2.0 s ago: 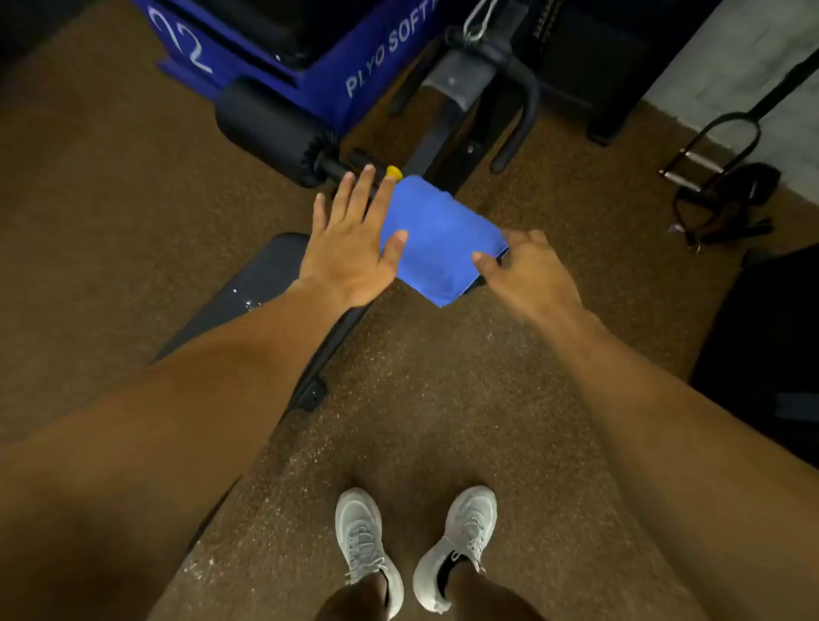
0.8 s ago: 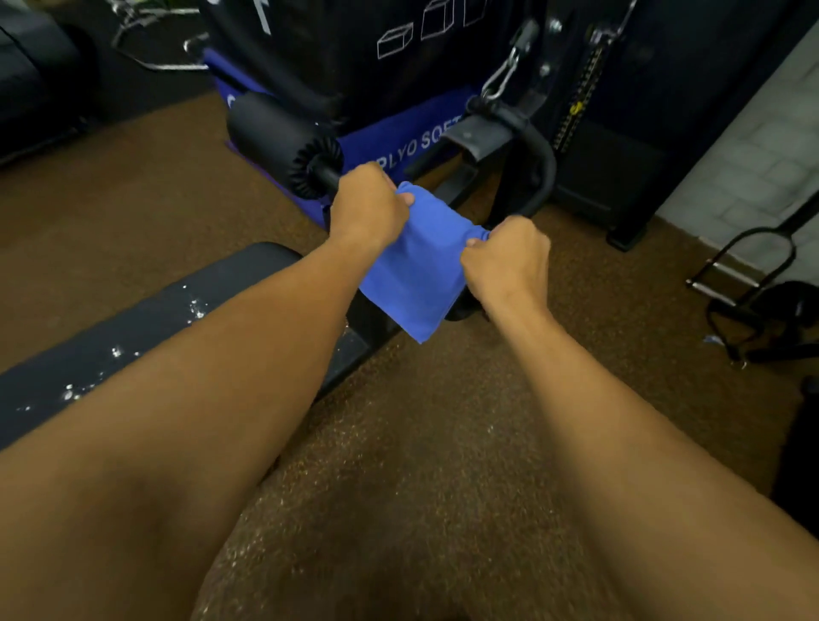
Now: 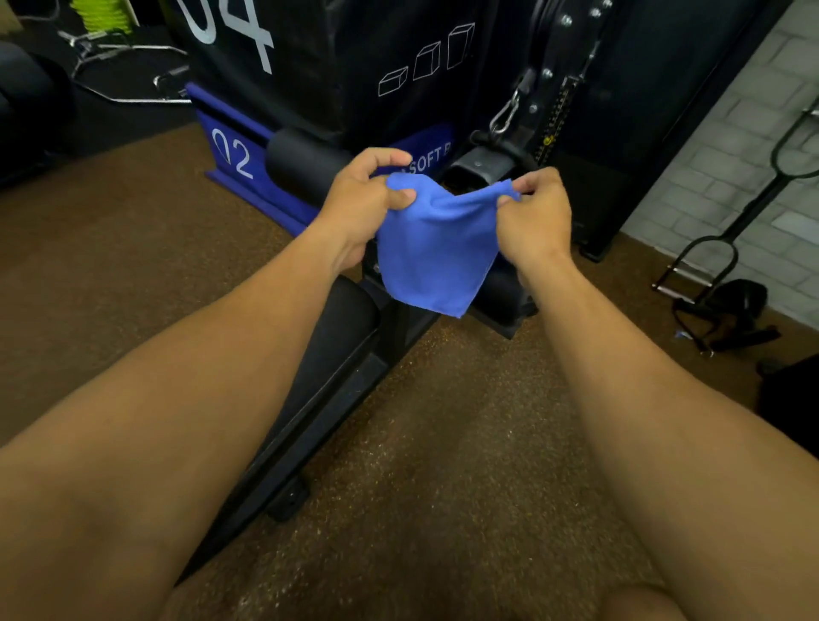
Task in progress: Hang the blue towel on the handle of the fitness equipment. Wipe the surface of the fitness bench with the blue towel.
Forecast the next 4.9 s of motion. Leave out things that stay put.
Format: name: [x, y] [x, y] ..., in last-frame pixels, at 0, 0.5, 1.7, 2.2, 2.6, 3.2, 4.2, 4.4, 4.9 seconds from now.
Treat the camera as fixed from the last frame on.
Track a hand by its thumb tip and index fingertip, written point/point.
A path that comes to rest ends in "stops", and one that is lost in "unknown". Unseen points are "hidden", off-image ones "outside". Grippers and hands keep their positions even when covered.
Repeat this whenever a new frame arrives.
blue towel: [439, 245] [432, 190] [321, 206] [266, 234] [299, 260] [346, 358] [307, 343] stops
left hand: [408, 199]/[411, 166] [376, 152]/[378, 106] [218, 157]/[211, 146] [137, 188]/[130, 215] [155, 196]/[164, 226] [261, 348]/[269, 355] [168, 295]/[169, 306] [166, 300]/[167, 342] [164, 292]/[170, 334]
right hand: [513, 198]/[513, 188] [512, 139]/[501, 124] [388, 137]/[382, 129] [322, 145]/[331, 157] [336, 148]/[344, 170] [353, 286]/[370, 292] [301, 373]/[289, 328] [296, 380]/[280, 328] [276, 359]/[260, 320]

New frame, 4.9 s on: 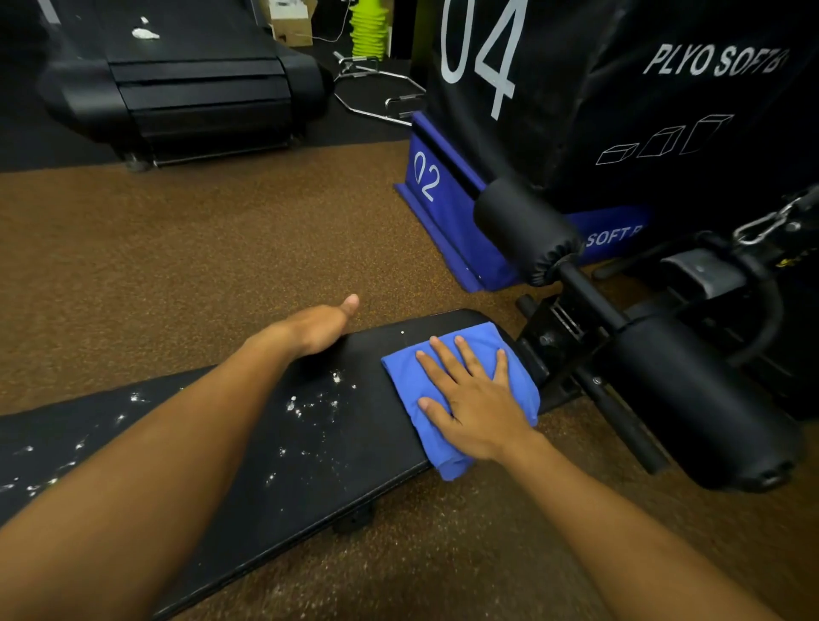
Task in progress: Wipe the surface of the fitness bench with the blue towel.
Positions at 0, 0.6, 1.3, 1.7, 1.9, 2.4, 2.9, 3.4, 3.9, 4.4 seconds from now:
blue towel: [458, 392] [469, 387] [431, 377] [438, 400] [492, 363] [464, 351] [445, 346] [406, 329] [485, 344] [473, 343]
left hand: [357, 292]/[338, 324] [357, 300]/[339, 319] [354, 296]/[358, 327] [350, 291]/[351, 328] [350, 291]/[352, 327] [350, 291]/[357, 335] [342, 288]/[350, 339] [337, 290]/[348, 341] [336, 291]/[345, 336] [345, 295]/[352, 344]
right hand: [424, 396]/[422, 349] [423, 371]/[428, 337] [377, 362]/[387, 330] [391, 390]/[388, 353] [465, 341]/[468, 314] [401, 331]/[413, 309] [412, 317]/[417, 319] [376, 317]/[382, 326] [453, 304]/[473, 310] [445, 304]/[452, 312]

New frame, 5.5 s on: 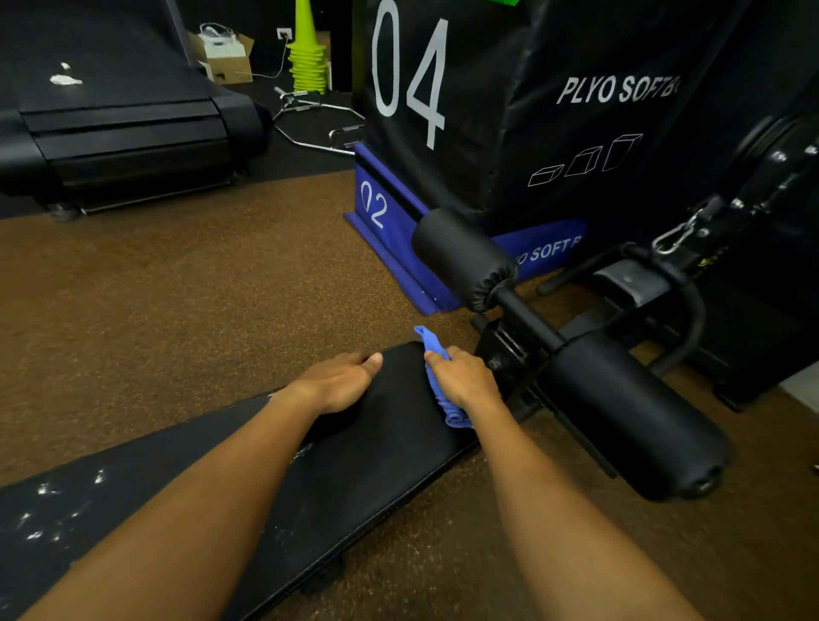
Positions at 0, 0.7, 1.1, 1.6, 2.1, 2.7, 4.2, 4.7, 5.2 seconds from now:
blue towel: [443, 382] [448, 435] [390, 465] [396, 423] [302, 478] [321, 439] [273, 524] [242, 525] [232, 460]
left hand: [378, 354]/[373, 350] [372, 344]/[359, 360] [321, 357]/[322, 363] [205, 360]/[229, 398] [186, 372]/[191, 402] [186, 380]/[194, 403] [186, 380]/[185, 403] [185, 370]/[199, 413] [174, 369]/[203, 394]
right hand: [431, 351]/[441, 361] [431, 426]/[460, 406] [357, 460]/[365, 416] [348, 402]/[362, 371] [264, 503]/[253, 450] [271, 434]/[270, 398] [221, 577]/[239, 500] [165, 532]/[175, 471] [152, 456]/[174, 401]

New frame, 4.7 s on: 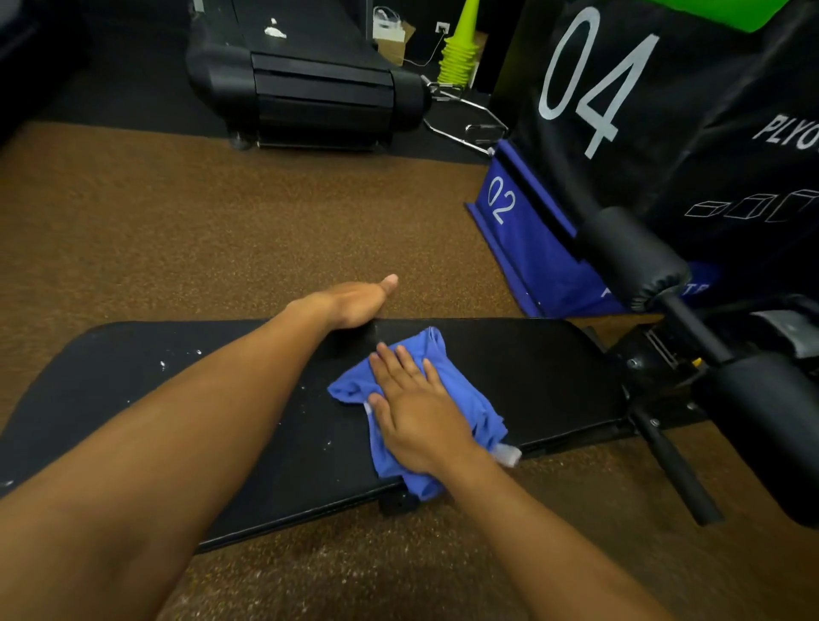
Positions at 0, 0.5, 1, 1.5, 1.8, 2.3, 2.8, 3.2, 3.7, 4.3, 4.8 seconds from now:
blue towel: [422, 408] [410, 360] [420, 405] [407, 408] [394, 355] [498, 345] [446, 340] [369, 339] [461, 342] [508, 339] [449, 345]
left hand: [396, 276]/[380, 318] [388, 272]/[384, 304] [397, 275]/[380, 317] [381, 267]/[381, 323] [352, 252]/[356, 301] [344, 267]/[351, 317] [319, 248]/[336, 301] [290, 241]/[311, 287] [375, 272]/[377, 312] [419, 286]/[396, 321] [394, 302]/[388, 305]
right hand: [372, 390]/[375, 350] [360, 333]/[374, 299] [372, 399]/[383, 352] [360, 392]/[364, 350] [346, 324]/[351, 315] [464, 314]/[473, 322] [388, 305]/[395, 319] [300, 300]/[313, 311] [432, 303]/[438, 319] [482, 302]/[488, 321] [398, 302]/[395, 317]

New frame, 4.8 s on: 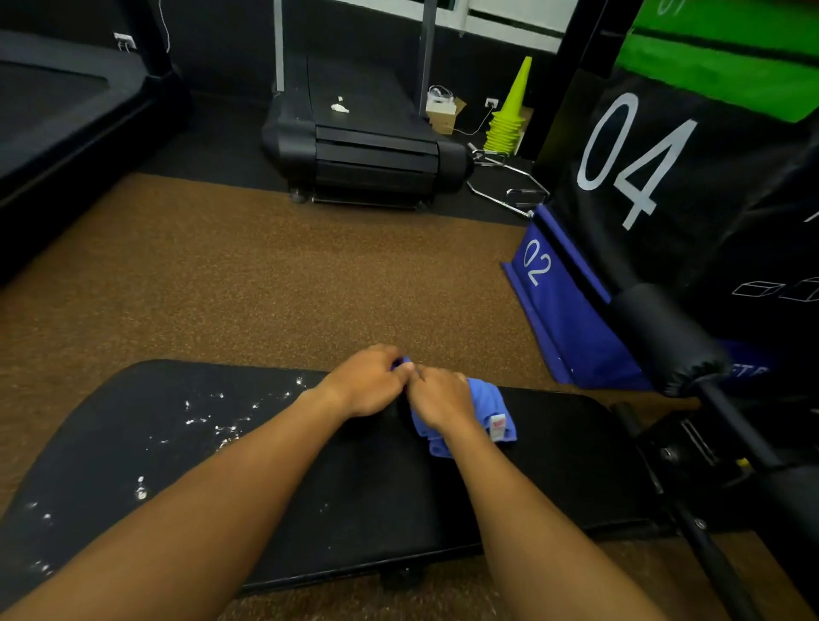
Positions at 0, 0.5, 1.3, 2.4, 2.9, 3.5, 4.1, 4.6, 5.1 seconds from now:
blue towel: [463, 412] [440, 414] [366, 393] [290, 396] [312, 409] [300, 425] [291, 507] [294, 519] [301, 438]
left hand: [409, 364]/[405, 365] [452, 388]/[444, 378] [408, 374]/[388, 375] [352, 401]/[350, 372] [344, 405]/[317, 368] [315, 419]/[313, 381] [315, 527]/[312, 452] [320, 519]/[307, 455] [317, 418]/[304, 379]
right hand: [415, 364]/[411, 377] [476, 345]/[454, 350] [463, 363]/[473, 377] [367, 344]/[394, 374] [363, 347]/[397, 362] [362, 354]/[399, 364] [361, 364]/[393, 374] [363, 364]/[395, 372] [361, 367]/[391, 381]

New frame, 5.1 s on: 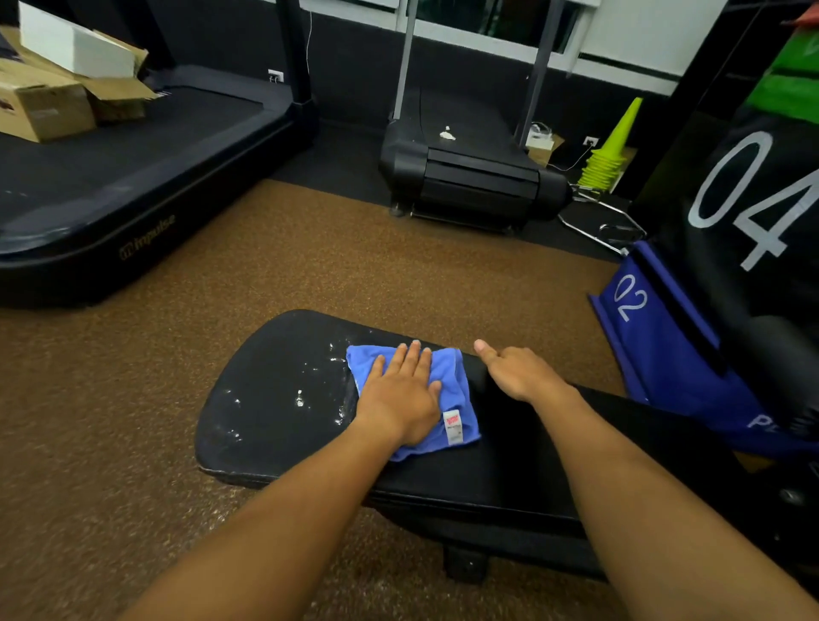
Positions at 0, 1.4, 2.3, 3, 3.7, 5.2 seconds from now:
blue towel: [415, 396] [348, 344] [326, 373] [348, 387] [337, 367] [333, 344]
left hand: [436, 377]/[425, 345] [360, 339]/[364, 314] [344, 380]/[352, 345] [265, 285]/[287, 286] [295, 306]/[297, 304] [254, 303]/[275, 302]
right hand: [478, 342]/[496, 365] [442, 328]/[459, 353] [353, 321]/[361, 329] [308, 389]/[318, 340] [333, 303]/[335, 295] [322, 320]/[336, 305]

